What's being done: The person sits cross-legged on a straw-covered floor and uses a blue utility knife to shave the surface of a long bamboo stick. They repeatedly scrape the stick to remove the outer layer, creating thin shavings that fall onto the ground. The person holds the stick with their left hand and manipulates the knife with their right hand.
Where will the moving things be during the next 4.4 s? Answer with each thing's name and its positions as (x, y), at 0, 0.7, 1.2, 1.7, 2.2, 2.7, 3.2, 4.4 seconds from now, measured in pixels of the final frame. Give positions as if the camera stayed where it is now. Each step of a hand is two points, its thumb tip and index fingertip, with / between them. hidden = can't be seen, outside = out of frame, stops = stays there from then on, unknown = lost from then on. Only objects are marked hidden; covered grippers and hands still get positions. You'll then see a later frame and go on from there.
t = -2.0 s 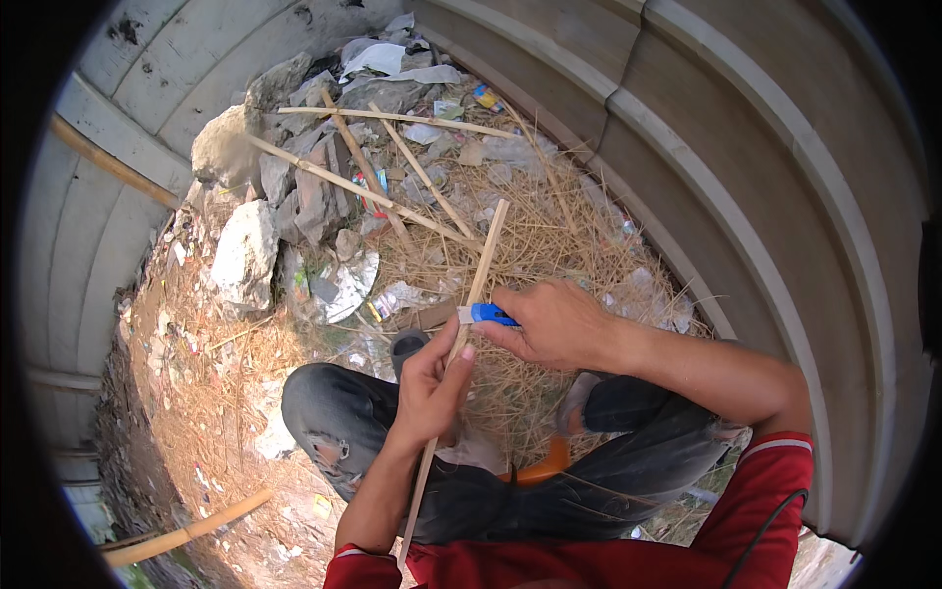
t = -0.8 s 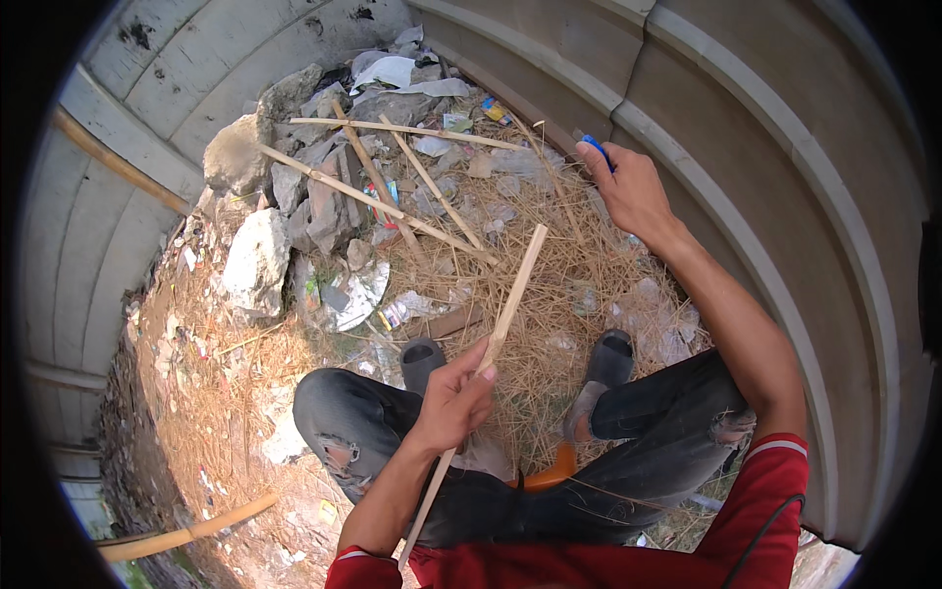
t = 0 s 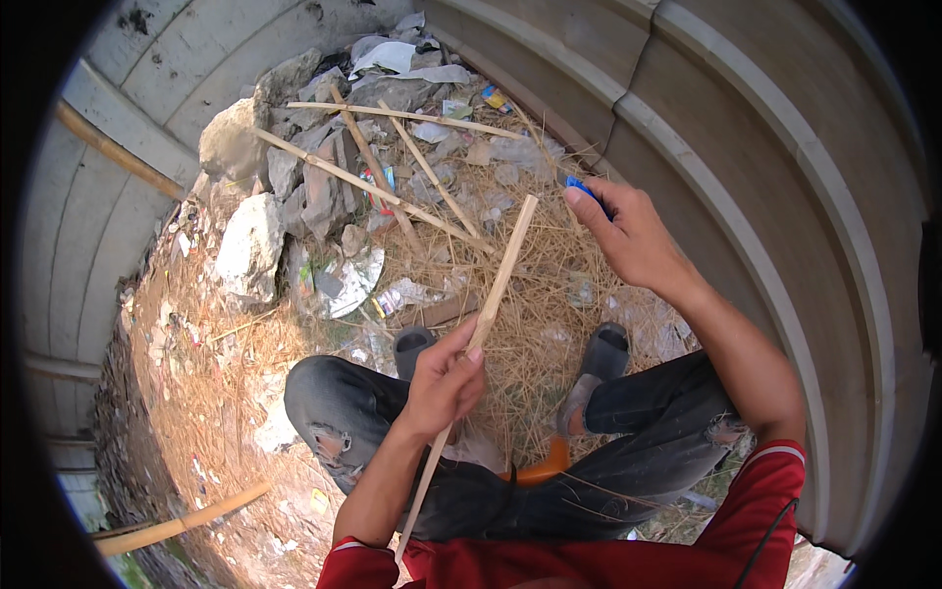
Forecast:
long flat bamboo stick: (474, 350) (474, 361) (470, 355) (463, 340) (467, 364) (462, 352) (454, 368) (449, 372)
blue utility knife: (590, 197) (573, 188) (517, 318) (508, 290) (562, 236) (524, 321) (541, 353) (522, 360)
left hand: (477, 348)/(490, 312) (475, 350)/(498, 331) (478, 348)/(487, 317) (474, 317)/(488, 295) (474, 337)/(481, 300) (469, 330)/(484, 299) (450, 331)/(484, 298) (485, 342)/(481, 305)
right hand: (567, 199)/(586, 219) (550, 198)/(571, 208) (504, 325)/(528, 315) (498, 307)/(524, 282) (545, 247)/(566, 248) (508, 346)/(510, 342) (507, 369)/(528, 379) (482, 366)/(482, 369)

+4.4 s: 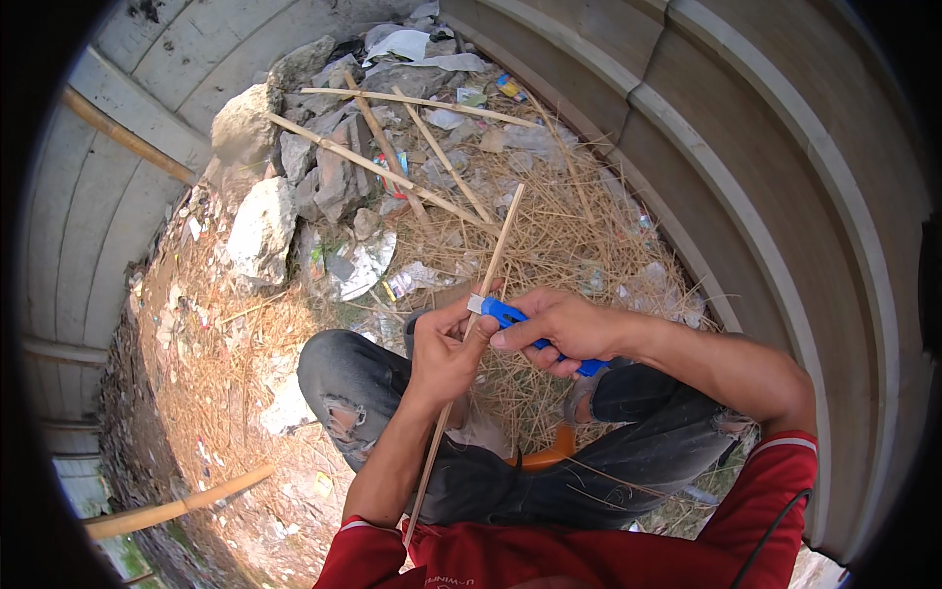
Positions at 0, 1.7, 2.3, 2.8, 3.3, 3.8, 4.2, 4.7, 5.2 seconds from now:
blue utility knife: (536, 336) (553, 329) (519, 333) (530, 319) (542, 327) (510, 310) (525, 320) (519, 294) (517, 319)
left hand: (499, 319)/(495, 282) (495, 318)/(502, 285) (492, 313)/(495, 310) (483, 304)/(492, 276) (493, 313)/(502, 287) (492, 306)/(501, 298) (486, 305)/(498, 286) (491, 300)/(500, 293) (451, 288)/(499, 287)
right hand: (496, 340)/(495, 344) (508, 332)/(509, 345) (487, 335)/(484, 335) (496, 317)/(504, 336) (502, 323)/(518, 334) (494, 323)/(487, 324) (502, 323)/(498, 336) (501, 281)/(503, 300) (500, 324)/(523, 326)

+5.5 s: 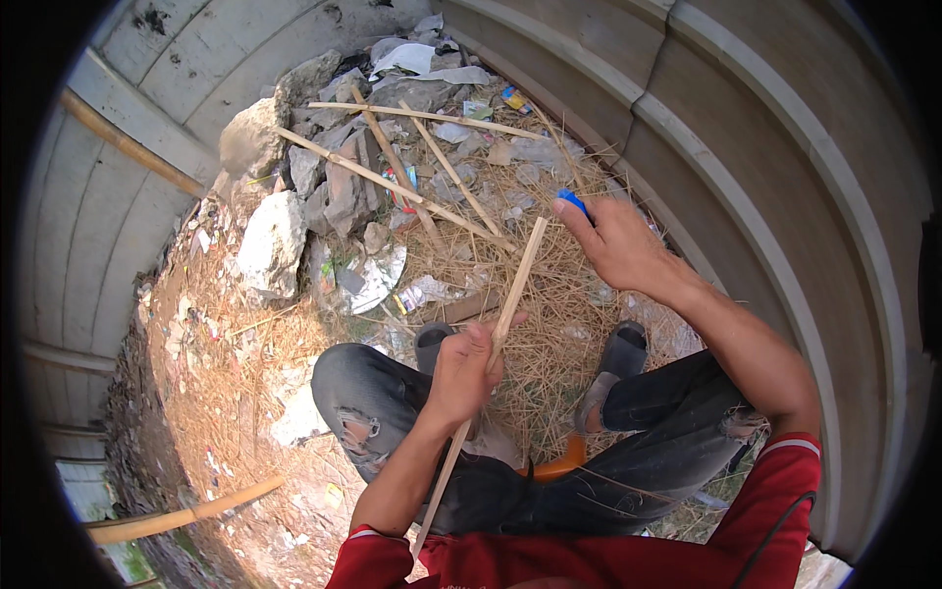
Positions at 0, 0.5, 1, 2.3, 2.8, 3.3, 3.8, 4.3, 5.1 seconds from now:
blue utility knife: (578, 206) (579, 195) (539, 287) (530, 329) (580, 214) (605, 185) (566, 273) (532, 337) (539, 331)
left hand: (478, 321)/(516, 318) (488, 329)/(516, 358) (475, 324)/(511, 361) (468, 333)/(504, 320) (443, 346)/(498, 323) (450, 342)/(498, 327) (462, 343)/(501, 329) (468, 337)/(507, 330) (483, 340)/(504, 332)
right hand: (551, 220)/(578, 244) (562, 207)/(584, 233) (530, 288)/(561, 292) (526, 304)/(558, 310) (551, 235)/(579, 259) (571, 204)/(597, 232) (545, 270)/(578, 286) (529, 306)/(566, 314) (530, 312)/(565, 320)

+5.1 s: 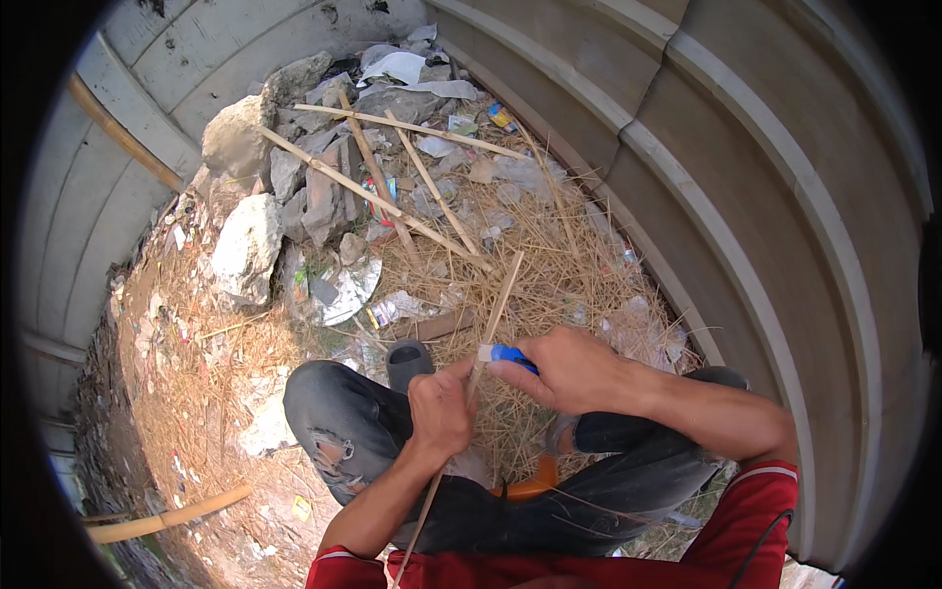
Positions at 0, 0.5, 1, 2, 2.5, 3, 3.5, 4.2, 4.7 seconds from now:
long flat bamboo stick: (465, 406) (469, 411) (462, 408) (469, 406) (461, 373) (472, 390) (466, 374) (451, 368) (445, 374)
blue utility knife: (517, 358) (515, 362) (513, 368) (575, 275) (523, 302) (612, 166) (560, 221) (515, 294) (487, 280)
left hand: (460, 367)/(480, 357) (458, 369)/(485, 361) (440, 346)/(497, 367) (471, 357)/(507, 368) (458, 329)/(496, 314) (475, 340)/(520, 337) (463, 328)/(508, 323) (447, 324)/(484, 314) (447, 322)/(479, 314)
right hand: (508, 340)/(542, 347) (506, 342)/(540, 345) (499, 371)/(531, 367) (544, 282)/(568, 291) (495, 324)/(519, 316) (586, 179)/(616, 215) (516, 244)/(550, 214) (502, 300)/(481, 278) (488, 295)/(488, 261)

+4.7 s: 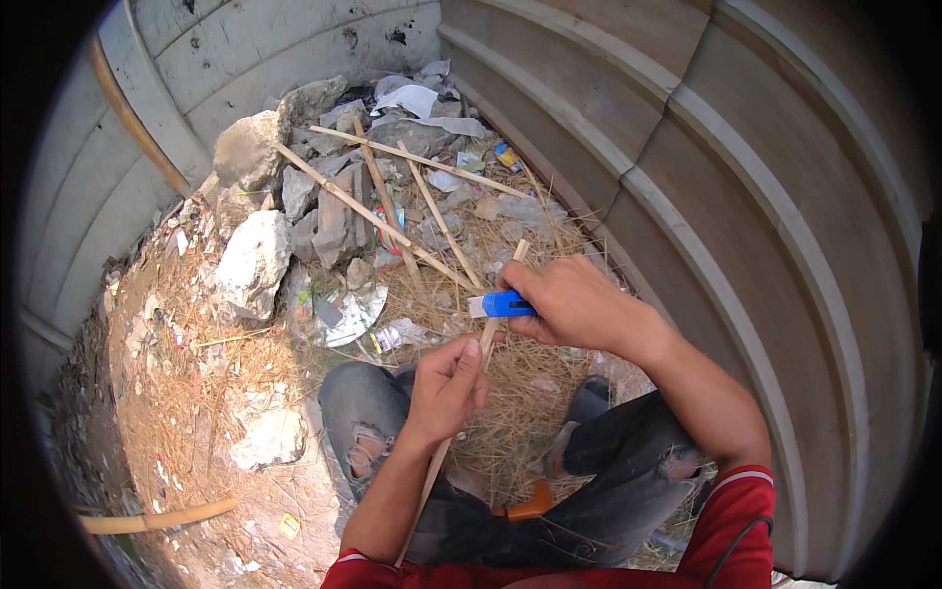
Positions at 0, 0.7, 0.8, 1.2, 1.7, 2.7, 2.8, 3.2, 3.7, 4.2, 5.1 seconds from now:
long flat bamboo stick: (469, 389) (448, 388) (449, 386) (448, 396) (474, 403) (466, 388) (464, 385) (485, 404) (470, 394) (477, 394) (472, 401)
blue utility knife: (514, 305) (499, 327) (501, 317) (553, 285) (628, 187) (561, 280) (545, 311) (610, 216) (545, 296) (537, 334) (527, 352)
left hand: (474, 341)/(500, 337) (452, 340)/(479, 343) (456, 340)/(480, 342) (462, 351)/(482, 353) (484, 357)/(498, 366) (494, 369)/(488, 327) (489, 366)/(483, 325) (503, 386)/(503, 349) (485, 367)/(504, 347) (482, 379)/(504, 350) (488, 371)/(508, 347)
right hand: (513, 318)/(516, 288) (483, 341)/(506, 332) (496, 311)/(520, 307) (536, 289)/(554, 300) (608, 192)/(618, 220) (533, 292)/(555, 299) (523, 320)/(544, 323) (584, 228)/(599, 257) (522, 314)/(547, 320) (535, 320)/(554, 334) (517, 353)/(542, 360)

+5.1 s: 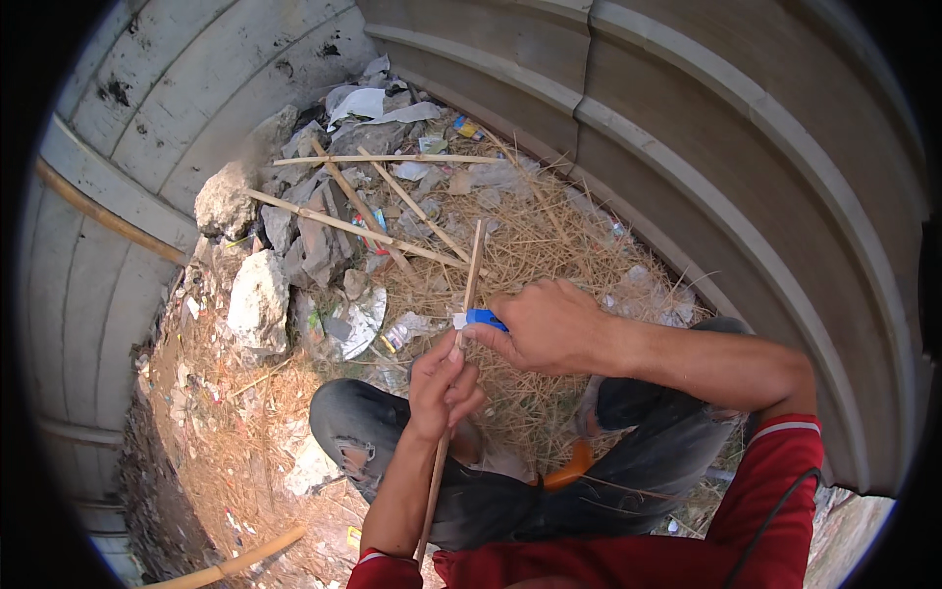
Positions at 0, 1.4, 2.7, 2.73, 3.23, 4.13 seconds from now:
long flat bamboo stick: (452, 380) (447, 377) (475, 361) (476, 359) (480, 355) (502, 346)
blue utility knife: (490, 320) (489, 286) (541, 222) (543, 220) (556, 211) (579, 172)
left hand: (457, 347)/(479, 317) (452, 352)/(472, 322) (482, 354)/(494, 321) (482, 355)/(494, 322) (482, 357)/(438, 293) (506, 361)/(493, 311)
right hand: (475, 324)/(513, 323) (481, 276)/(516, 281) (493, 234)/(496, 239) (495, 230)/(499, 237) (511, 193)/(509, 212) (540, 146)/(539, 166)

